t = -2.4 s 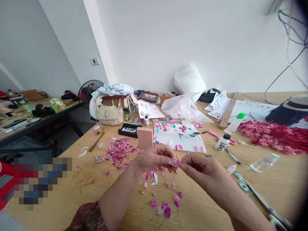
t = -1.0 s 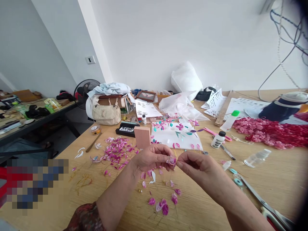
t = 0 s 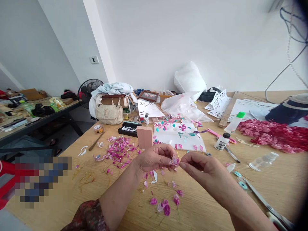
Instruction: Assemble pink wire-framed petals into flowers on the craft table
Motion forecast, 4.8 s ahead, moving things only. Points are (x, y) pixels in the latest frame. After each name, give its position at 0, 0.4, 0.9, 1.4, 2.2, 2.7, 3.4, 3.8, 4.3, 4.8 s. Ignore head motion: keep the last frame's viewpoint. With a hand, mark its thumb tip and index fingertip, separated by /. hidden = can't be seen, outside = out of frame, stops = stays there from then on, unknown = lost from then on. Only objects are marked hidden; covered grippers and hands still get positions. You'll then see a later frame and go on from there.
pink wire-framed petal flower: (175, 161) (175, 161) (175, 161) (175, 161) (176, 162) (175, 162) (175, 161) (177, 156) (179, 149) (182, 153)
left hand: (175, 163)/(175, 159) (175, 164)/(175, 159) (174, 163)/(175, 159) (174, 163)/(176, 160) (175, 163)/(178, 162) (174, 162)/(175, 160) (173, 160)/(174, 158) (173, 151)/(177, 153) (180, 163)/(180, 161) (185, 161)/(186, 160)
right hand: (180, 162)/(183, 172) (180, 161)/(182, 172) (180, 162)/(181, 173) (181, 162)/(183, 173) (181, 163)/(184, 173) (180, 162)/(184, 173) (180, 162)/(183, 172) (182, 158)/(182, 166) (183, 153)/(187, 152) (184, 160)/(194, 158)

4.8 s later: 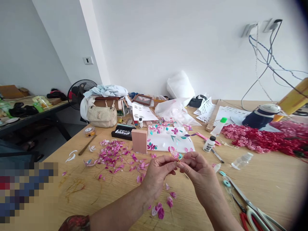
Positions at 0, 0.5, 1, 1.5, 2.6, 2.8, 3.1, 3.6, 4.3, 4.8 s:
pink wire-framed petal flower: (176, 155) (175, 159) (174, 160) (177, 163) hidden hidden hidden (172, 201) (181, 167) (180, 166)
left hand: (179, 163)/(179, 161) (181, 168)/(179, 171) (178, 168)/(177, 171) (181, 172)/(180, 172) (184, 205)/(186, 205) (181, 207)/(183, 207) (181, 208)/(183, 210) (179, 195)/(179, 195) (175, 159)/(180, 165) (176, 162)/(178, 166)
right hand: (178, 162)/(187, 159) (177, 166)/(185, 161) (175, 170)/(181, 166) (180, 176)/(179, 179) (199, 179)/(203, 186) (197, 177)/(199, 181) (197, 176)/(197, 175) (195, 172)/(198, 180) (188, 179)/(192, 186) (188, 177)/(192, 186)

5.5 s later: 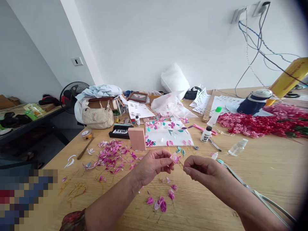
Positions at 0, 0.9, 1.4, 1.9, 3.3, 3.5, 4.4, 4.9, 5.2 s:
pink wire-framed petal flower: (175, 158) (170, 154) (170, 151) (169, 145) (168, 150) (169, 150) (171, 153) (173, 156) (174, 157)
left hand: (173, 160)/(173, 159) (178, 160)/(174, 159) (178, 160)/(174, 156) (168, 146)/(166, 147) (166, 147)/(170, 150) (167, 147)/(171, 151) (168, 149)/(172, 152) (173, 153)/(175, 157) (172, 154)/(168, 154)
right hand: (183, 167)/(188, 176) (177, 164)/(177, 166) (176, 158)/(180, 161) (178, 152)/(179, 155) (177, 155)/(178, 162) (174, 153)/(177, 161) (175, 154)/(178, 162) (177, 157)/(180, 166) (177, 158)/(181, 167)

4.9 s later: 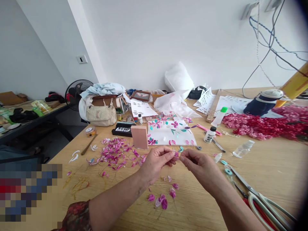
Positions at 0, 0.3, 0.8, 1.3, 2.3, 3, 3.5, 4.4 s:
pink wire-framed petal flower: (176, 155) (176, 156) (174, 157) (174, 153) (175, 156) (175, 150) (174, 149) (177, 146)
left hand: (176, 152)/(177, 155) (175, 153)/(171, 153) (174, 152)/(175, 153) (171, 149)/(173, 146) (176, 156)/(174, 155) (175, 151)/(174, 150) (175, 150)/(173, 149) (177, 146)/(180, 146)
right hand: (180, 156)/(182, 165) (180, 157)/(184, 166) (179, 157)/(183, 166) (179, 154)/(184, 162) (181, 156)/(184, 164) (181, 151)/(183, 161) (182, 151)/(183, 161) (184, 149)/(184, 156)

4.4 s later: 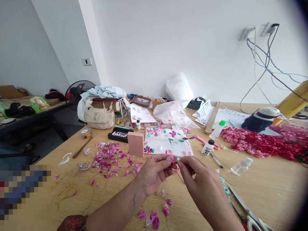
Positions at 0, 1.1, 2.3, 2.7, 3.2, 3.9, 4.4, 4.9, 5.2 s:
pink wire-framed petal flower: (173, 159) (174, 159) (171, 159) (171, 159) (171, 158) (169, 155) (168, 153) (169, 153) (170, 154)
left hand: (173, 159)/(176, 159) (169, 158)/(174, 158) (169, 157)/(172, 159) (169, 157)/(172, 159) (168, 156)/(171, 159) (167, 154)/(169, 157) (166, 150)/(168, 152) (166, 152)/(169, 154) (167, 153)/(169, 155)
right hand: (181, 163)/(180, 170) (181, 162)/(180, 169) (177, 161)/(178, 169) (175, 161)/(176, 167) (175, 160)/(175, 167) (175, 161)/(172, 162) (175, 156)/(176, 162) (176, 158)/(177, 163) (176, 159)/(181, 166)

